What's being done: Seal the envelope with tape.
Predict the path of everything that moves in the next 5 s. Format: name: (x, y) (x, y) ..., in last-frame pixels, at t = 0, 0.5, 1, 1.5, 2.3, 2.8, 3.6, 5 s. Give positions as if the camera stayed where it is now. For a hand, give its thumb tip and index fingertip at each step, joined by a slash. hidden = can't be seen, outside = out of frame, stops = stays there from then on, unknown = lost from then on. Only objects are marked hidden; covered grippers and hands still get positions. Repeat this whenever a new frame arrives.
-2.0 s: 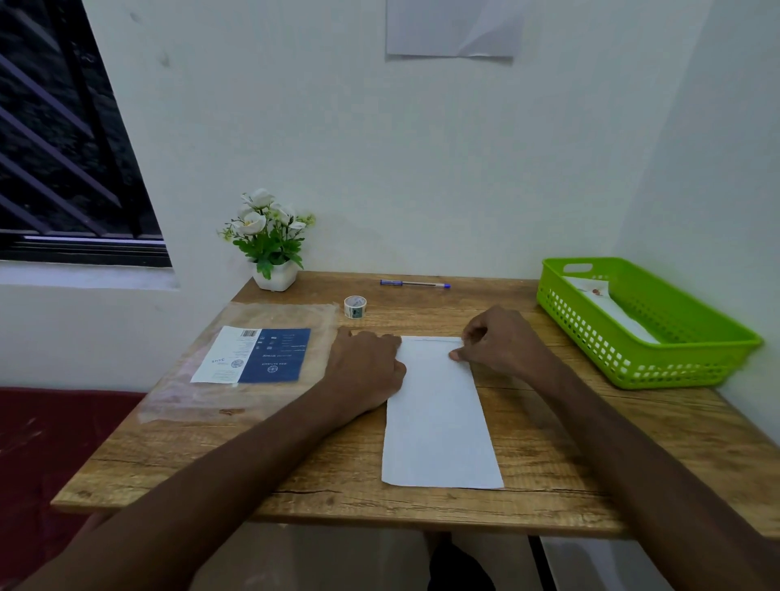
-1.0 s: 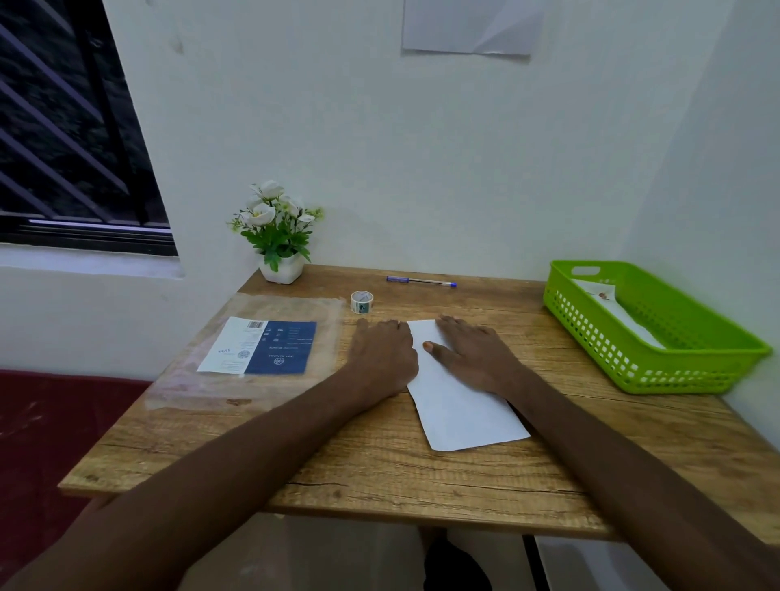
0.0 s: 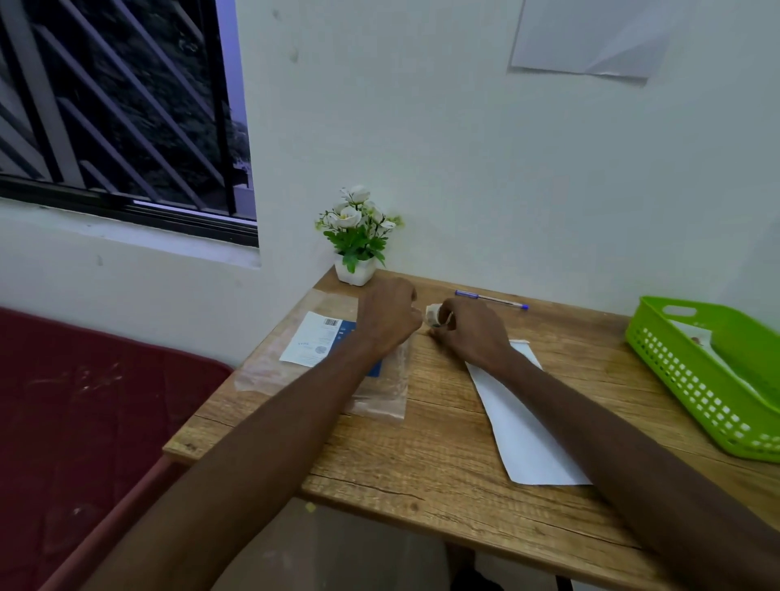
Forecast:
small roll of patterned tape: (435, 314) (448, 312) (460, 303) (462, 315) (459, 319) (456, 318) (445, 305) hidden
small piece of tape: hidden hidden hidden hidden hidden (481, 301) (458, 292) (520, 311)
left hand: (412, 309)/(411, 298) (451, 324)/(441, 303) (458, 318)/(454, 292) (463, 331)/(458, 306) (468, 320)/(458, 310) (463, 316)/(448, 311) (446, 303)/(442, 307) (451, 316)/(450, 312)
right hand: (433, 327)/(442, 321) (450, 326)/(454, 320) (465, 319)/(464, 312) (469, 311)/(467, 303) (479, 306)/(479, 306) (486, 303)/(488, 299) (447, 318)/(462, 293) (517, 318)/(528, 318)

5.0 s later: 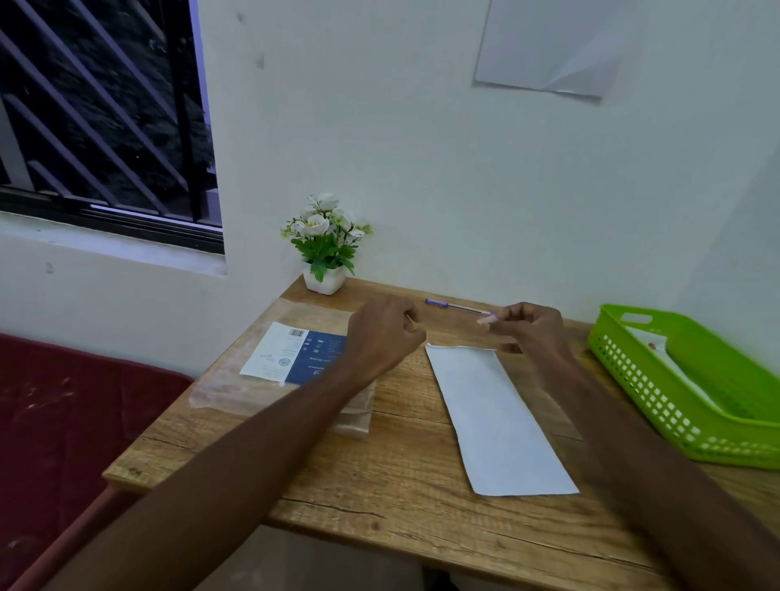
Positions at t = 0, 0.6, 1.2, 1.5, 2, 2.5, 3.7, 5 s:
small piece of tape: (486, 320) (496, 353) (484, 354) (484, 353) (484, 355) (485, 355) stops
left hand: (418, 326)/(418, 321) (469, 357)/(482, 348) (469, 357)/(473, 349) (468, 356)/(475, 349) (468, 353)/(479, 344) (467, 352)/(480, 343) (469, 354)/(490, 342) (459, 362)/(477, 345)
right hand: (483, 328)/(494, 327) (514, 357)/(503, 350) (498, 353)/(494, 346) (493, 353)/(499, 349) (495, 352)/(497, 351) (500, 351)/(496, 350) (502, 356)/(493, 352) (502, 359)/(502, 351)

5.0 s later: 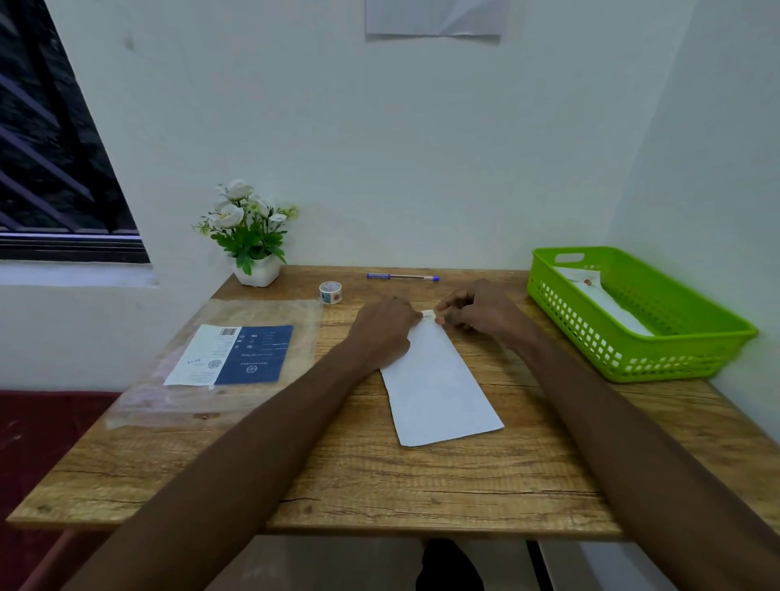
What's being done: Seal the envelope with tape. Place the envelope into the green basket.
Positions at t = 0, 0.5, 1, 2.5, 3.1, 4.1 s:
white envelope: (434, 378) (438, 378) (434, 381) (511, 294) (626, 280) (617, 305)
small piece of tape: (428, 314) (415, 317) (407, 320) (501, 222) (623, 228) (611, 281)
left hand: (400, 331)/(417, 311) (393, 322)/(389, 314) (383, 316)/(376, 309) (454, 248)/(450, 257) (595, 277)/(587, 257) (603, 319)/(589, 312)
right hand: (441, 321)/(440, 313) (420, 331)/(440, 328) (406, 359)/(441, 333) (550, 304)/(547, 292) (667, 289)/(673, 276) (656, 314)/(653, 299)

